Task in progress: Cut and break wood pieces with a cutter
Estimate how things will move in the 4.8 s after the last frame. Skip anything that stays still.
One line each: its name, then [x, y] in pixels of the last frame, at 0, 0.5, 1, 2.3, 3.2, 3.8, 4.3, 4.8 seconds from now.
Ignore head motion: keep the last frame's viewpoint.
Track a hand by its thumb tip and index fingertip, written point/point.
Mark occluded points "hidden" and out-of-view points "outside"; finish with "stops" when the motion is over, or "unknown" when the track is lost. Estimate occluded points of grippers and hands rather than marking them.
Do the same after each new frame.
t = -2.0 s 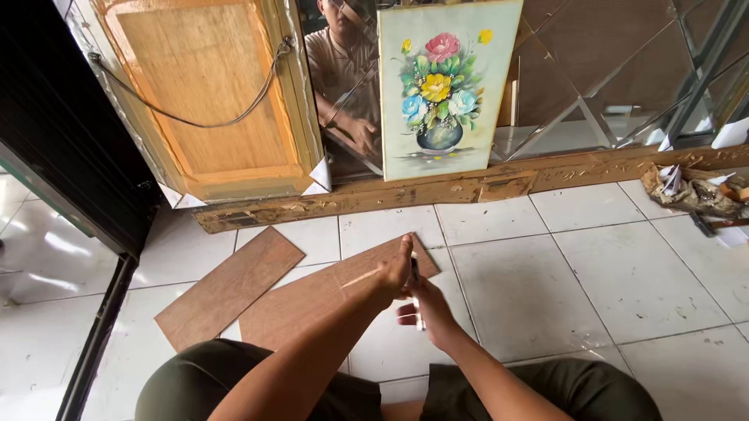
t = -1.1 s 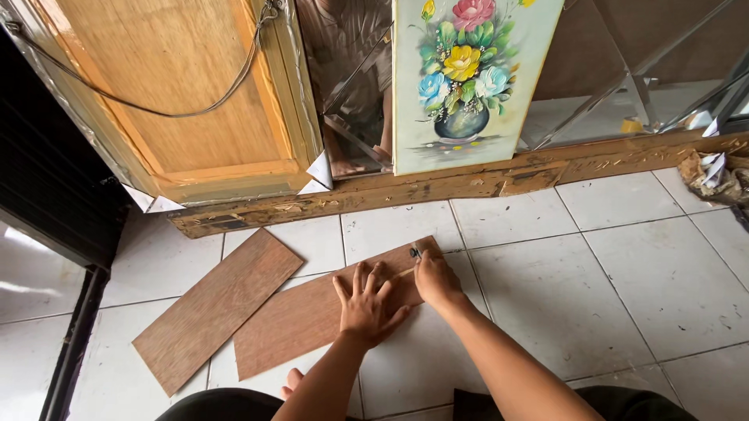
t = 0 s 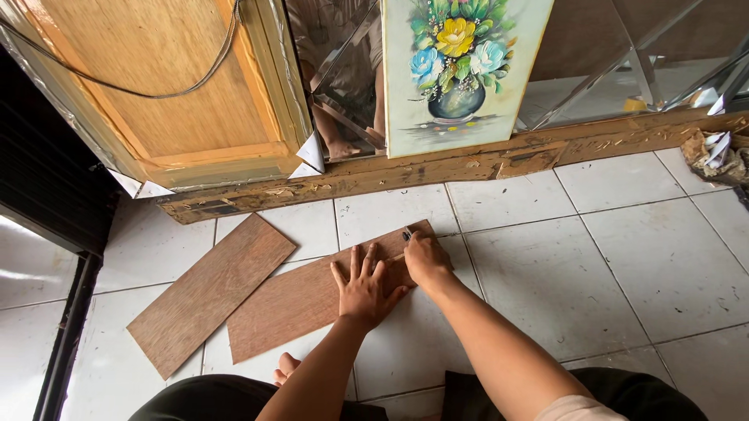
metal utility cutter: [408, 236] [412, 243] [425, 263] [523, 299] [523, 299] [523, 299] [467, 289] [412, 261]
plywood board with pale streak: [324, 294] [325, 296] [331, 298] [329, 312] [328, 308] [338, 314] [338, 308] [332, 304]
small plywood piece: hidden hidden hidden hidden [462, 246] [555, 249] [547, 255] [547, 255]
left hand: [405, 290]/[388, 267] [403, 293]/[385, 268] [404, 293]/[384, 270] [398, 319]/[372, 258] [415, 287]/[387, 266] [409, 298]/[385, 253] [402, 324]/[395, 276] [402, 312]/[390, 269]
right hand: [411, 246]/[420, 245] [413, 250]/[421, 254] [424, 269]/[432, 274] [428, 282]/[443, 267] [454, 261]/[459, 259] [546, 259]/[566, 246] [457, 273]/[462, 277] [411, 256]/[416, 266]

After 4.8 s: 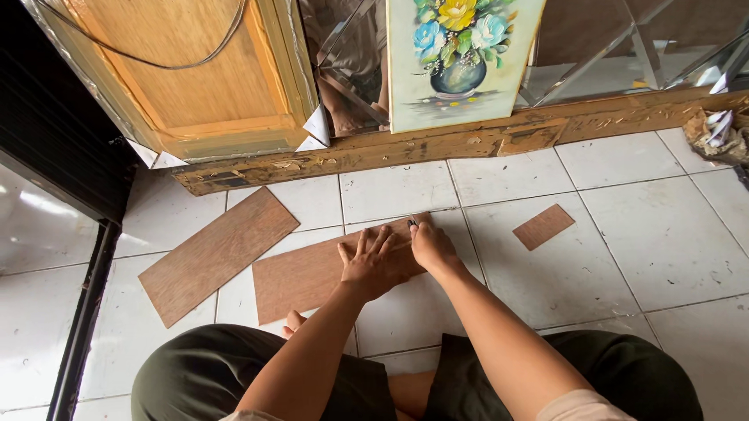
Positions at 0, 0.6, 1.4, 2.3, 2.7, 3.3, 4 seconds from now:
metal utility cutter: [413, 225] [409, 222] [419, 237] [439, 301] [464, 240] [480, 249] [480, 249]
plywood board with pale streak: [337, 269] [336, 268] [341, 272] [339, 276] [335, 271] [364, 259] [341, 265]
left hand: [403, 277]/[393, 237] [402, 278]/[393, 242] [409, 280]/[397, 243] [408, 275]/[390, 239] [396, 272]/[379, 229] [419, 247]/[416, 221] [400, 250]/[395, 212]
right hand: [414, 227]/[418, 237] [411, 226]/[422, 236] [417, 240]/[429, 250] [443, 299]/[451, 315] [463, 256]/[471, 244] [441, 229]/[426, 238] [532, 232]/[554, 218]

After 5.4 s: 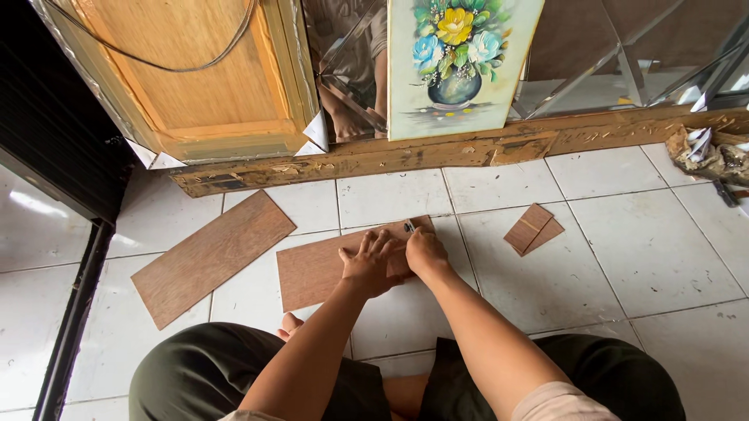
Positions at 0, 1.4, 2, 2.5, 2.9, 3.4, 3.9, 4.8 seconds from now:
metal utility cutter: [410, 228] [420, 262] [435, 301] [488, 264] [488, 264] [488, 264] [488, 264] [409, 223]
plywood board with pale streak: [349, 264] [354, 263] [353, 268] [340, 275] [352, 283] [349, 266] [353, 266] [361, 258]
small plywood piece: hidden hidden hidden hidden hidden [437, 232] [536, 223] [539, 220]
left hand: [401, 279]/[398, 242] [398, 279]/[390, 246] [397, 278]/[387, 242] [385, 274]/[372, 243] [400, 277]/[381, 244] [406, 249]/[397, 230] [385, 276]/[372, 228] [404, 284]/[394, 244]
right hand: [415, 237]/[425, 236] [426, 274]/[429, 274] [439, 302]/[443, 302] [431, 261]/[437, 236] [414, 252]/[426, 243] [421, 240]/[428, 226] [514, 235]/[543, 227] [411, 234]/[415, 238]

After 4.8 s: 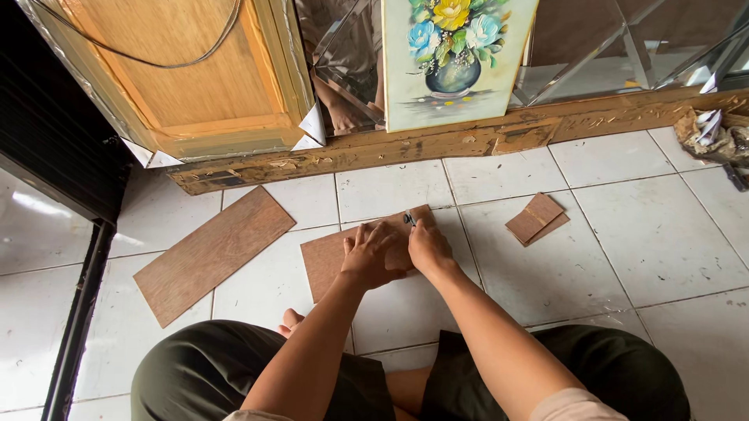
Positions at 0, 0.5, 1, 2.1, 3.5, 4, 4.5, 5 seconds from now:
metal utility cutter: [410, 220] [408, 220] [409, 219] [441, 308] [504, 257] [504, 257] [479, 256] [428, 229]
plywood board with pale streak: [363, 255] [363, 255] [363, 255] [372, 257] [345, 251] [360, 258] [379, 248] [377, 249]
small plywood piece: hidden hidden hidden hidden [458, 214] [527, 224] stops
left hand: [407, 280]/[396, 240] [405, 273]/[398, 238] [406, 273]/[399, 238] [406, 272]/[397, 236] [402, 230]/[391, 223] [387, 267]/[381, 228] [404, 268]/[400, 244] [403, 275]/[399, 250]
right hand: [413, 229]/[418, 233] [415, 232]/[424, 229] [418, 231]/[418, 233] [443, 305]/[447, 311] [442, 230]/[451, 227] [496, 239]/[501, 222] [471, 263]/[479, 254] [429, 238]/[432, 238]

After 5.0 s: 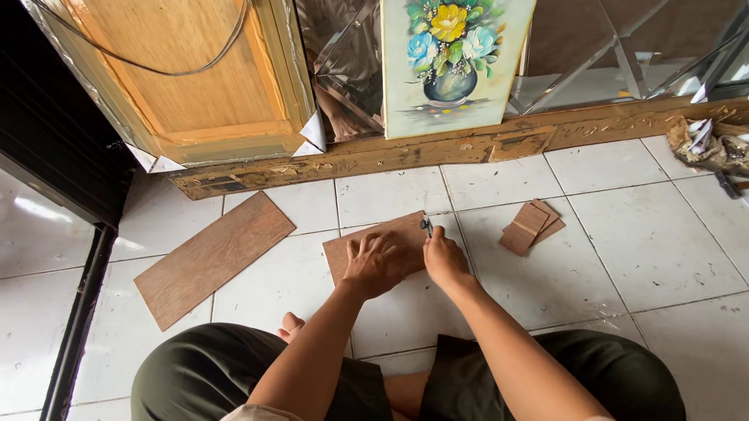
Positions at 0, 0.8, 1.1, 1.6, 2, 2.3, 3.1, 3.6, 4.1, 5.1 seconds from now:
metal utility cutter: [427, 229] [406, 222] [406, 223] [410, 239] [421, 264] [432, 292] [480, 247] [480, 247] [480, 247] [406, 225]
plywood board with pale streak: [377, 251] [374, 252] [375, 252] [378, 254] [382, 254] [386, 254] [385, 282] [383, 269] [388, 270] [387, 248]
small plywood piece: hidden hidden hidden hidden hidden hidden hidden [437, 239] [527, 228] [523, 230]
left hand: [402, 277]/[398, 253] [403, 272]/[396, 255] [403, 274]/[396, 255] [404, 275]/[392, 252] [403, 276]/[390, 251] [401, 277]/[390, 250] [402, 279]/[374, 245] [415, 237]/[404, 231] [407, 242]/[401, 204] [402, 278]/[400, 243]
right hand: [428, 241]/[432, 242] [412, 237]/[419, 236] [412, 234]/[419, 235] [418, 250]/[424, 250] [423, 277]/[430, 279] [429, 303]/[439, 309] [427, 258]/[435, 244] [432, 239]/[425, 238] [515, 227]/[547, 221] [411, 234]/[416, 238]

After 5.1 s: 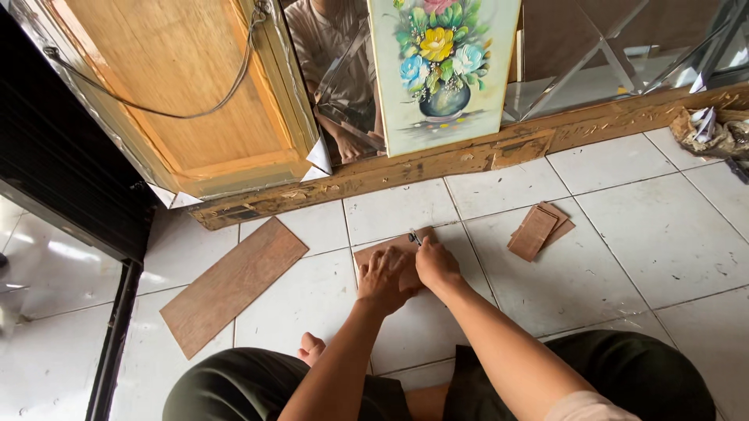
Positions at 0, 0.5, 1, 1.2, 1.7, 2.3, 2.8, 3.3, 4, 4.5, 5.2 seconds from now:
metal utility cutter: [414, 239] [412, 241] [409, 239] [413, 250] [429, 294] [455, 257] [480, 257] [480, 257] [480, 257] [410, 250] [378, 232]
plywood board with pale streak: [398, 263] [399, 265] [397, 263] [398, 265] [402, 268] [403, 264] [402, 269] [422, 257] [405, 253] [400, 257] [391, 254]
small plywood piece: hidden hidden hidden hidden hidden hidden hidden [463, 258] [528, 230] stops
left hand: [415, 292]/[410, 257] [416, 293]/[405, 260] [414, 290]/[398, 265] [412, 290]/[396, 265] [413, 290]/[397, 264] [411, 284]/[388, 253] [359, 245]/[359, 263] [392, 231]/[395, 242] [374, 237]/[362, 240] [402, 291]/[386, 259] [408, 286]/[392, 258]
right hand: [421, 248]/[426, 250] [425, 252]/[426, 245] [419, 251]/[426, 249] [420, 257]/[424, 258] [442, 296]/[446, 299] [458, 265]/[470, 251] [434, 251]/[438, 265] [454, 234]/[442, 249] [466, 253]/[477, 236] [425, 253]/[433, 258] [406, 248]/[412, 245]

